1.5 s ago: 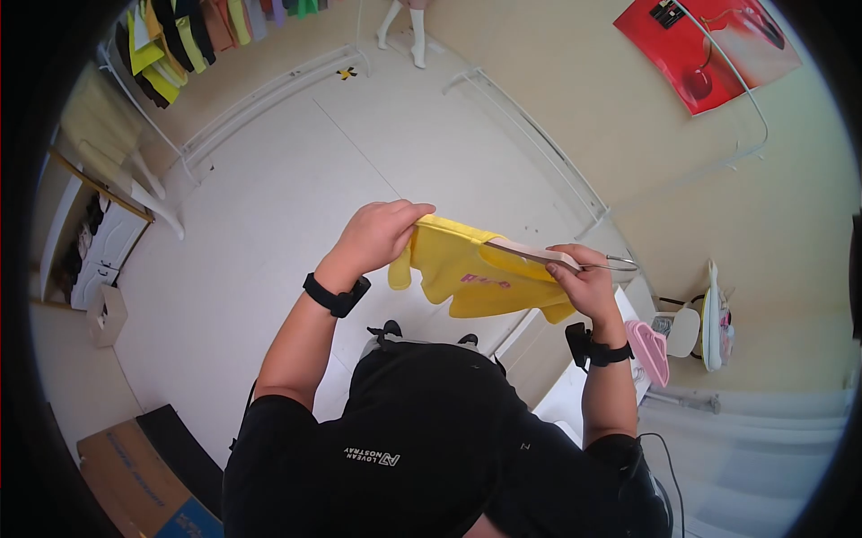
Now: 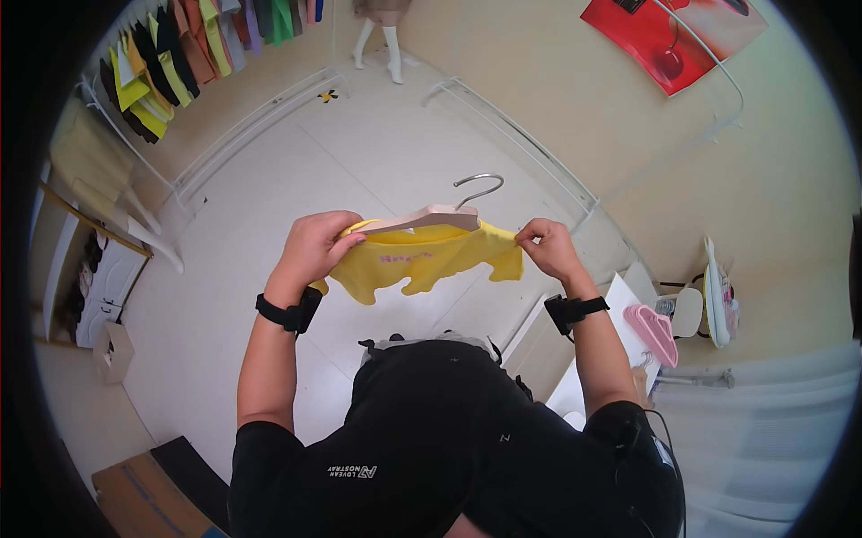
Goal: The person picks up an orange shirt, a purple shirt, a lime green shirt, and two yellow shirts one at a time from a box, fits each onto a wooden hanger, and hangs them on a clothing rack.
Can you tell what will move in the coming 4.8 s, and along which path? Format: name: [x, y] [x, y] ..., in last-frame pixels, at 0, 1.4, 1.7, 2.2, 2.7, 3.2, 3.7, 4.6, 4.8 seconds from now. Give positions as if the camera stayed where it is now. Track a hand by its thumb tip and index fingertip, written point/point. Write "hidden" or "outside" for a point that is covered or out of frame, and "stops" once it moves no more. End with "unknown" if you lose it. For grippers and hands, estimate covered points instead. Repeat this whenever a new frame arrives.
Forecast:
yellow shirt with pink lettering: [418, 261] [425, 156] [420, 126] [376, 97] [315, 74] [293, 46] [288, 36] [343, 13] [346, 13]
pale wooden hanger: [444, 215] [427, 115] [422, 89] [374, 59] [324, 38] [282, 27] [285, 26] outside outside
left hand: [364, 235]/[361, 226] [369, 142]/[361, 136] [371, 112]/[361, 104] [316, 89]/[315, 89] [282, 66]/[273, 71] [256, 49]/[239, 58] [275, 44]/[261, 53] [328, 9]/[318, 12] [329, 7]/[320, 11]
right hand: [524, 241]/[520, 237] [482, 130]/[484, 112] [459, 105]/[459, 101] [417, 67]/[417, 62] [369, 40]/[371, 35] [356, 21]/[352, 16] [287, 14]/[288, 11] outside outside

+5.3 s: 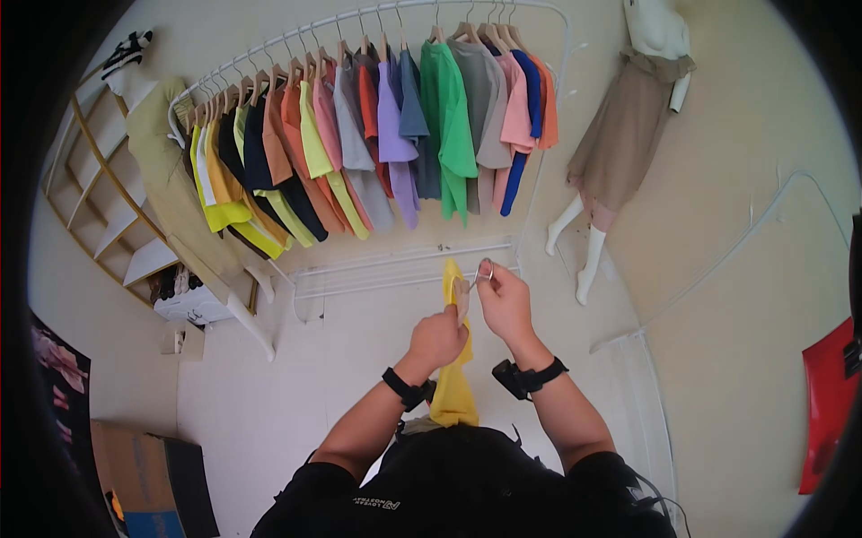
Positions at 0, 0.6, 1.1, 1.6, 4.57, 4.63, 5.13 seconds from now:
yellow shirt with pink lettering: [454, 377] [419, 263] [440, 216] [466, 136] hidden hidden hidden
pale wooden hanger: [462, 296] [436, 263] [427, 185] [440, 63] hidden hidden hidden
left hand: [461, 326]/[451, 319] [426, 292]/[428, 288] [428, 202]/[423, 196] [449, 76]/[439, 77] [311, 498]/[319, 499] [306, 498]/[313, 498] [279, 523]/[287, 523]
right hand: [482, 277]/[481, 271] [444, 235]/[431, 239] [481, 177]/[474, 166] [555, 192]/[551, 189] [246, 369]/[248, 368] [212, 385]/[214, 386] [221, 375]/[224, 374]

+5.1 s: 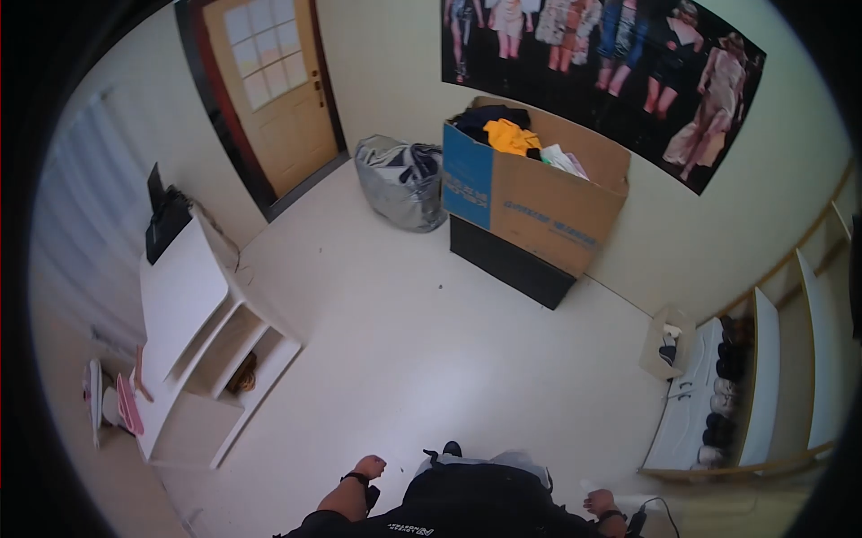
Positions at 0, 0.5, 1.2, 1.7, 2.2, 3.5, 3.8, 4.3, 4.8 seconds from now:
orange shirt: [510, 137] [510, 137] [510, 137] [519, 105] [512, 147] [354, 188] [303, 216] [234, 299] [209, 361]
left hand: [385, 465]/[383, 465] [427, 353]/[424, 359] [434, 238]/[433, 244] [475, 148]/[473, 156] [507, 131]/[503, 131] [326, 247]/[326, 241] [270, 274]/[268, 269] [194, 312]/[189, 302] [177, 350]/[182, 337]
right hand: [584, 498]/[582, 500] [593, 405]/[592, 405] [564, 148]/[562, 148] [501, 106]/[501, 106] [545, 151]/[534, 153] [338, 156]/[325, 164] [297, 190]/[288, 201] [258, 258]/[251, 268] [207, 349]/[207, 355]

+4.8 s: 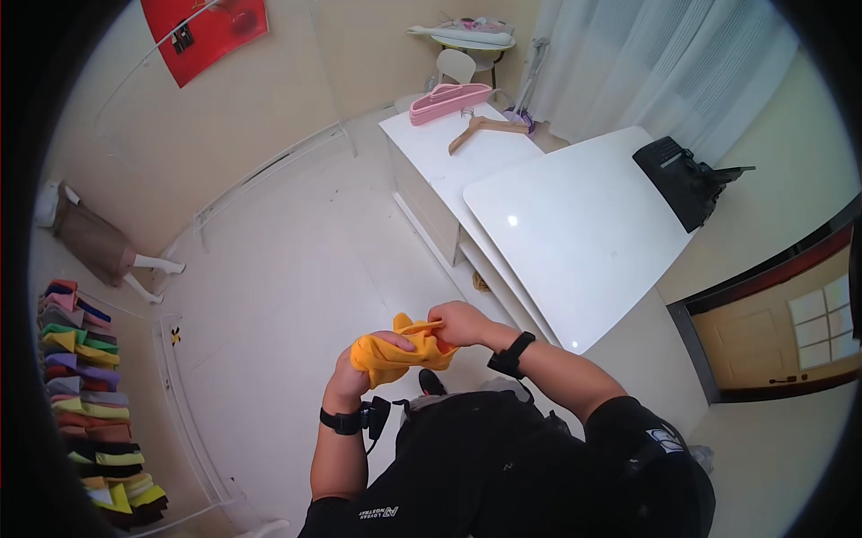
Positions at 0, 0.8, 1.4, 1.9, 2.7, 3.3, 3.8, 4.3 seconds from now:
orange shirt: [401, 351] [389, 177] [379, 143] [379, 149] [372, 149] [358, 121] [337, 133] [289, 146]
wooden hanger: [478, 124] [478, 124] [478, 124] [475, 119] [462, 113] [361, 84] [367, 95] [318, 91]
left hand: [380, 342]/[409, 350] [350, 186]/[338, 181] [347, 132]/[349, 135] [356, 140]/[357, 144] [352, 140]/[355, 144] [341, 109]/[343, 113] [286, 130]/[286, 134] [235, 160]/[236, 163]
right hand: [437, 330]/[430, 323] [425, 140]/[417, 142] [421, 145]/[417, 147] [481, 120]/[478, 115] [465, 109]/[462, 106] [360, 91]/[359, 84] [368, 106]/[366, 105] [327, 102]/[323, 100]

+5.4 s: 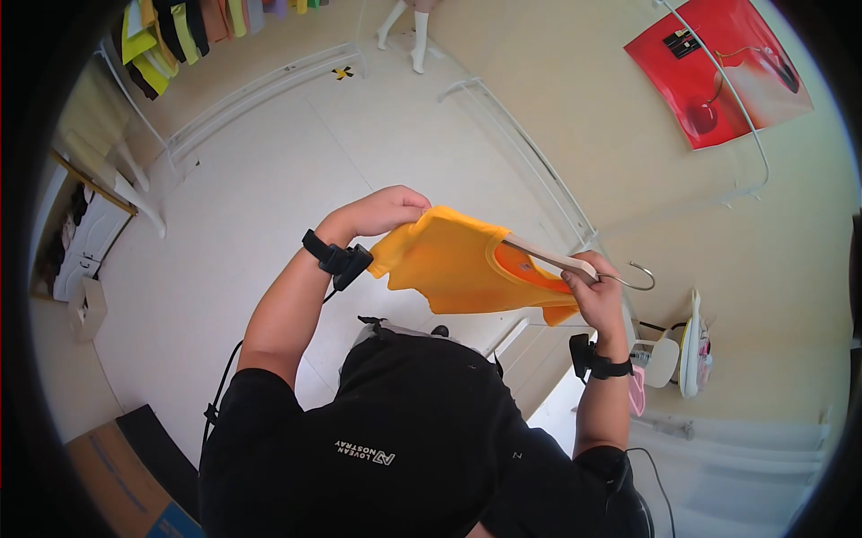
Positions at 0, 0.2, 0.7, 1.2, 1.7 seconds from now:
orange shirt: [465, 266] [458, 255] [444, 249] [486, 226] [513, 189]
wooden hanger: [579, 268] [569, 262] [540, 228] [534, 170] [564, 131]
left hand: [418, 213]/[430, 220] [412, 183]/[410, 193] [411, 186]/[406, 172] [446, 176]/[437, 168] [471, 142]/[465, 133]
right hand: [566, 275]/[570, 266] [560, 271]/[563, 262] [528, 235]/[530, 224] [569, 227]/[569, 195] [592, 195]/[585, 185]

